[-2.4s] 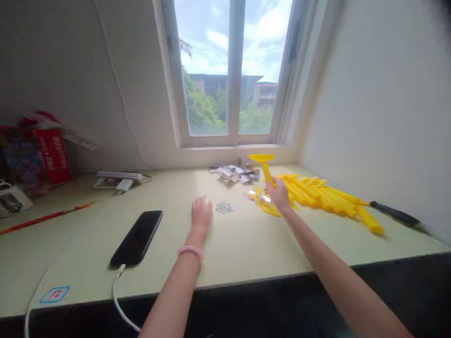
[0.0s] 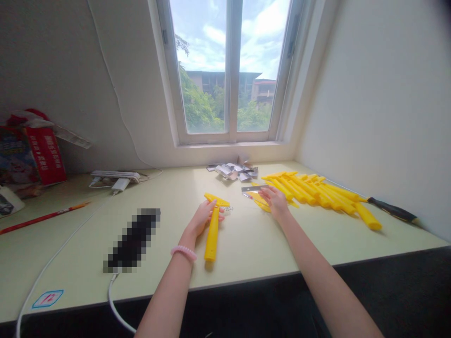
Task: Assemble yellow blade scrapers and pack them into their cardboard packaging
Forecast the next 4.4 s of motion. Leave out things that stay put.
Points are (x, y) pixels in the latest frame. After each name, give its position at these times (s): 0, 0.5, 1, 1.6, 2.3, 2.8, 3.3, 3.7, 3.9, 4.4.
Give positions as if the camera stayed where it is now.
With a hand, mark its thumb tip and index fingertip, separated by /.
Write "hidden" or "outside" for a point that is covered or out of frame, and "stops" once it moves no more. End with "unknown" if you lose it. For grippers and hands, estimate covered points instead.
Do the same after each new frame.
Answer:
yellow scraper handle: (213, 228) (213, 229) (213, 229) (212, 229) (212, 230) (214, 233) (216, 237) (215, 239) (215, 240) (214, 245)
metal scraper blade: (252, 189) (251, 189) (254, 187) (255, 194) (266, 196) (257, 198) (231, 206) (231, 209) (231, 209) (225, 206)
left hand: (217, 201)/(221, 203) (219, 200)/(221, 202) (217, 201)/(221, 203) (220, 203)/(223, 206) (220, 203)/(222, 206) (224, 206)/(226, 210) (230, 211)/(234, 209) (230, 211)/(234, 211) (231, 212)/(234, 213) (228, 208)/(230, 212)
right hand: (263, 188)/(266, 189) (260, 190)/(262, 189) (265, 187)/(267, 188) (265, 189)/(267, 189) (265, 187)/(265, 191) (255, 192)/(255, 192) (230, 203)/(229, 202) (229, 206)/(231, 210) (230, 206)/(231, 211) (226, 209)/(230, 214)

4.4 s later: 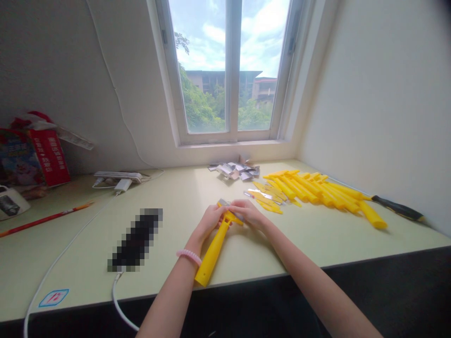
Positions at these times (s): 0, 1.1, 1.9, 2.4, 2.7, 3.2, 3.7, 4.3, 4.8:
yellow plastic clamp plate: hidden hidden hidden hidden (258, 185) (266, 180) (239, 194) (221, 202) (220, 203)
left hand: (230, 208)/(232, 212) (223, 202)/(225, 206) (215, 203)/(216, 206) (215, 205)/(217, 207) (215, 205)/(217, 207) (216, 205)/(217, 208) (216, 204)/(218, 206) stops
right hand: (228, 209)/(232, 214) (232, 209)/(237, 213) (248, 198)/(244, 198) (255, 196)/(250, 195) (259, 195)/(253, 188) (266, 185)/(264, 182) (244, 192)/(245, 190) (227, 204)/(227, 203) (226, 206)/(227, 207)

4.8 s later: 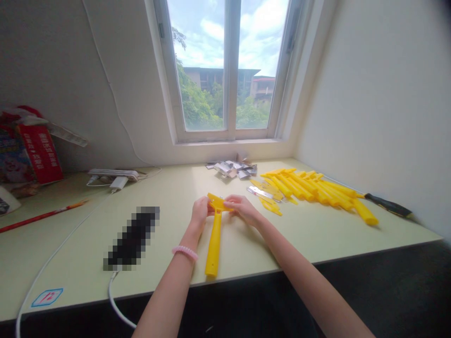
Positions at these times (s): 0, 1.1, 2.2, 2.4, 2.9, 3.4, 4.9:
left hand: (212, 201)/(215, 202) (208, 200)/(210, 200) (209, 198)/(212, 199) (209, 197)/(212, 198) (223, 199)/(227, 204) (221, 204)/(223, 205) (221, 203)/(224, 208)
right hand: (224, 204)/(224, 205) (224, 205)/(223, 204) (225, 205)/(224, 201) (225, 205)/(224, 201) (227, 202)/(227, 199) (229, 199)/(228, 199) (234, 207)/(232, 208)

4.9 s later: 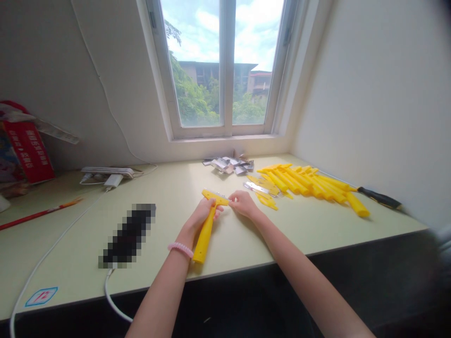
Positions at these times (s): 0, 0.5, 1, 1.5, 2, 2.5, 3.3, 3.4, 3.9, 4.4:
yellow plastic clamp plate: (216, 197) (216, 199) (216, 199) (217, 200) (216, 199) (209, 197) (223, 202) (224, 203) stops
left hand: (218, 199)/(221, 204) (220, 201)/(222, 203) (221, 202)/(222, 204) (221, 202)/(222, 203) (220, 202)/(221, 202) (211, 199)/(213, 197) (225, 204)/(227, 202) (226, 205)/(229, 203) (226, 206)/(230, 208) (227, 206)/(230, 207)
right hand: (231, 203)/(228, 204) (226, 200)/(224, 200) (225, 203)/(223, 202) (225, 203)/(225, 203) (225, 202)/(226, 205) (233, 199)/(229, 198) (223, 196)/(222, 196) (221, 198)/(220, 199) (220, 200)/(222, 197) (221, 198)/(222, 202)

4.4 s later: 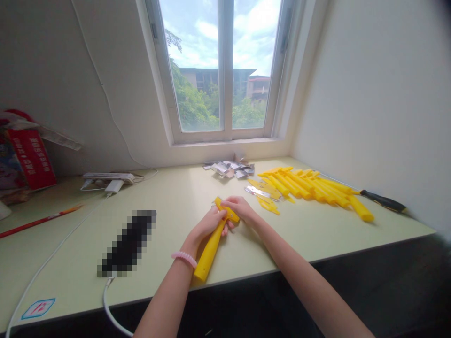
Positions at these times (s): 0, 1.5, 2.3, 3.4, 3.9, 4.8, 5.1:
yellow scraper handle: (214, 239) (225, 219) hidden (206, 215) (207, 216) (209, 221) (209, 222)
yellow plastic clamp plate: (228, 210) (231, 206) hidden (211, 187) (213, 189) (220, 191) (221, 192)
left hand: (228, 211)/(231, 212) (231, 225)/(237, 210) unknown
right hand: (222, 203)/(224, 206) (233, 204)/(233, 207) unknown

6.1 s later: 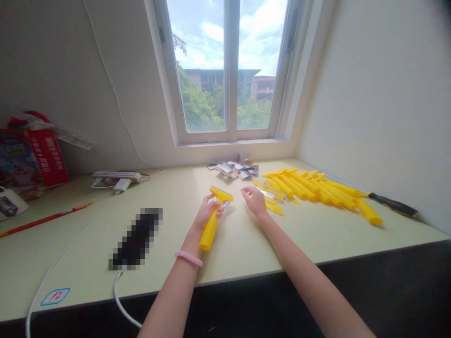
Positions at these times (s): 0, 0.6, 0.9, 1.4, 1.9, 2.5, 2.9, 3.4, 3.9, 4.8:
small thin screwdriver: hidden (255, 187) (255, 189) (245, 188) (245, 188) (244, 189) (244, 189) (247, 193) stops
right hand: (244, 191)/(241, 192) (257, 190)/(254, 185) (261, 182)/(267, 169) (249, 186)/(252, 179) (248, 186)/(251, 179) (248, 186)/(250, 180) (249, 186)/(249, 181) (251, 186)/(254, 195) (252, 186)/(251, 190) (251, 187)/(252, 188)

